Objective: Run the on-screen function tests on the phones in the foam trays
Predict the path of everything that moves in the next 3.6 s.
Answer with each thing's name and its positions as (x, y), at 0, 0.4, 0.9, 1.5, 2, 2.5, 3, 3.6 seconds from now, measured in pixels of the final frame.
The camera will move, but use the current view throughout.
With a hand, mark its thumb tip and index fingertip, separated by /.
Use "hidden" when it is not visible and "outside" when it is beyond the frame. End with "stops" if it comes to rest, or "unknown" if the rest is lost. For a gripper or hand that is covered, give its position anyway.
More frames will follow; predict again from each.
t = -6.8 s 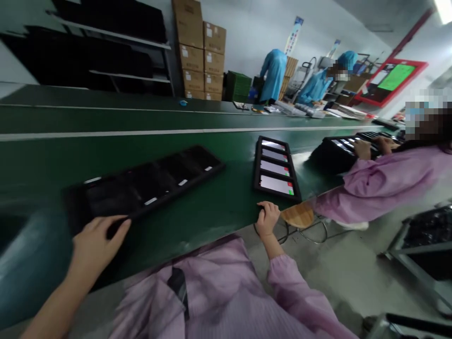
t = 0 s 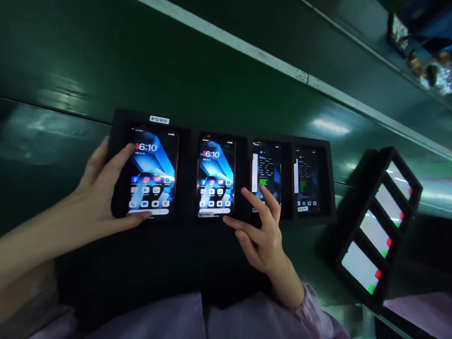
right hand: (237, 226)/(222, 217) (222, 222)/(208, 219) (220, 203)/(209, 186) (217, 200)/(213, 185) (219, 198)/(216, 183) (214, 201)/(214, 181) (217, 201)/(218, 180) (217, 201)/(218, 181)

